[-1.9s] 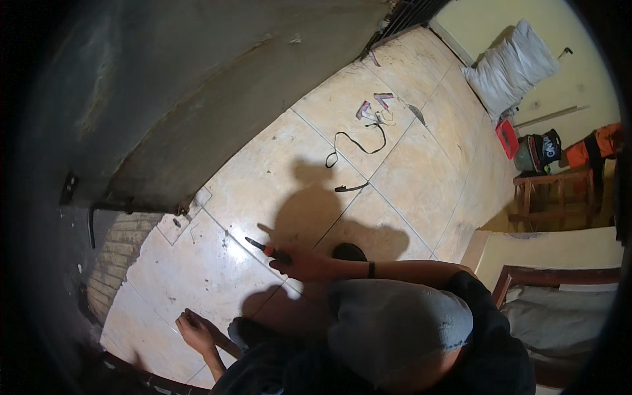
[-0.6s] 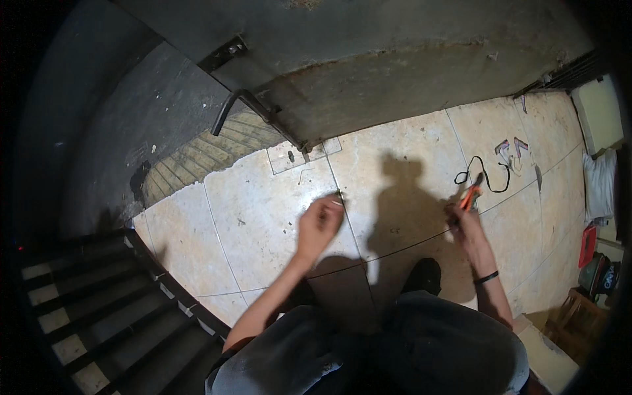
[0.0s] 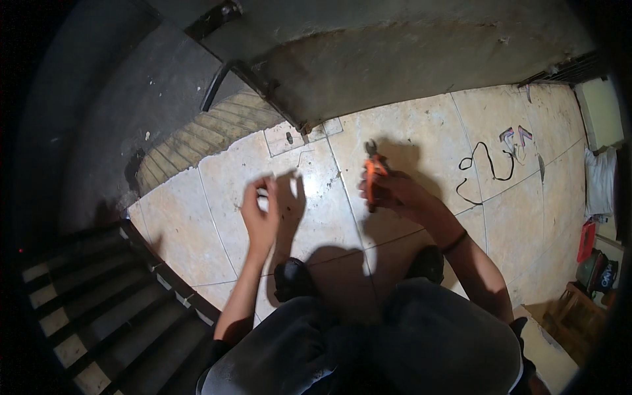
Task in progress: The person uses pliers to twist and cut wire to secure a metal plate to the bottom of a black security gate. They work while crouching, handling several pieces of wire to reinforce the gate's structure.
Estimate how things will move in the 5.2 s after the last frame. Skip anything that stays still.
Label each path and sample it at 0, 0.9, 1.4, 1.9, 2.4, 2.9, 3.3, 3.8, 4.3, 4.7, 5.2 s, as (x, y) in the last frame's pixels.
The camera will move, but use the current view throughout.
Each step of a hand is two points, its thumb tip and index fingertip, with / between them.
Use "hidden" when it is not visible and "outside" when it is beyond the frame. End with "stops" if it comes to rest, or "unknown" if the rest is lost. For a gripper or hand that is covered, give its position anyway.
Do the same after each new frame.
orange-handled cutting pliers: (373, 173) (324, 147) (331, 147) (337, 137) (344, 129) (349, 160) (352, 138) (345, 134) (344, 134) (343, 134) (337, 136)
left hand: (272, 186)/(269, 182) (312, 258)/(301, 246) (311, 258)/(303, 247) (309, 259)/(302, 248) stops
right hand: (377, 171)/(368, 172) (324, 143)/(313, 146) (331, 135)/(322, 140) (324, 145)/(331, 150) (358, 136)/(360, 133) (340, 167)/(343, 160) (359, 149)/(355, 149) (356, 144)/(341, 141) (352, 142)/(341, 143) (335, 147)/(348, 147) (341, 138)/(343, 134)

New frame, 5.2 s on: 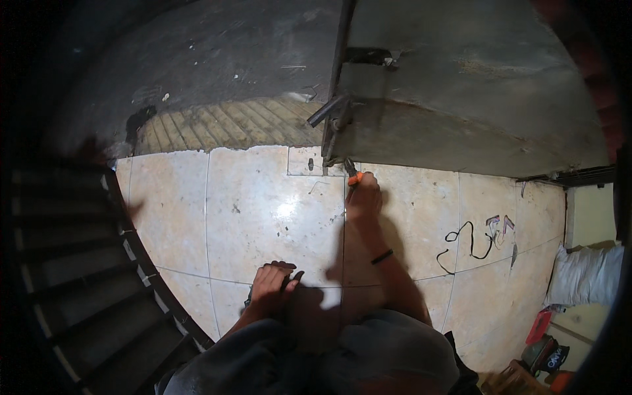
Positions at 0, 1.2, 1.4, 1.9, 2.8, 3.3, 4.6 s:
orange-handled cutting pliers: (354, 179) (366, 174) (362, 175) (358, 170) (449, 304) (446, 306) (441, 300)
left hand: (296, 280)/(292, 272) (296, 282)/(293, 270) (296, 282)/(294, 270) (298, 284)/(294, 273) (320, 83)/(323, 88) (301, 72)/(303, 77) (300, 72)/(302, 76)
right hand: (358, 182)/(360, 179) (345, 163)/(354, 167) (347, 161)/(348, 163) (348, 157)/(346, 158) (456, 290)/(442, 296) (453, 293)/(440, 297) (446, 286)/(433, 290)

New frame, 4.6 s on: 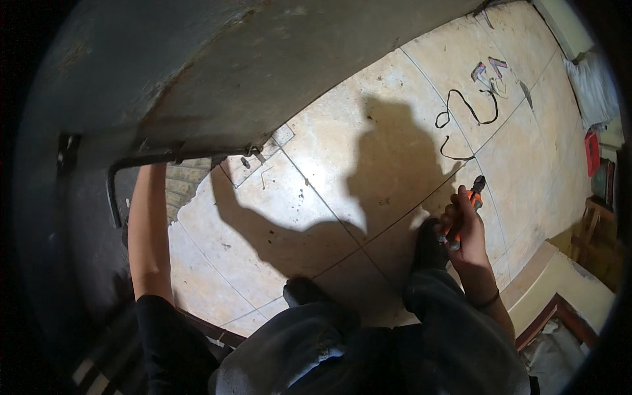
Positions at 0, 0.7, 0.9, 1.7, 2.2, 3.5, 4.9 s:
orange-handled cutting pliers: (468, 206) (468, 204) (465, 202) (456, 199) (388, 208) (454, 135) (270, 170)
left hand: (176, 101)/(184, 99) (206, 112)/(203, 108) (227, 133)/(222, 122) (194, 117)/(196, 114) (349, 230)/(349, 231) (46, 204)/(47, 176) unknown
right hand: (465, 188)/(454, 198) (463, 188)/(450, 196) (460, 186)/(450, 198) (447, 186)/(438, 197) (372, 237)/(377, 222) (444, 141)/(439, 146) (261, 166)/(258, 172)

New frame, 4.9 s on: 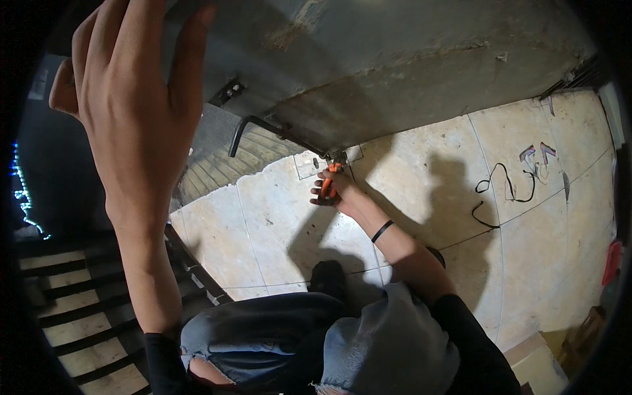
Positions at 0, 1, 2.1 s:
orange-handled cutting pliers: (331, 177) (325, 182) (316, 182)
left hand: (205, 32)/outside (195, 1)/outside (182, 6)/outside
right hand: (325, 171)/(321, 175) (318, 176)/(314, 182) (312, 174)/(311, 178)

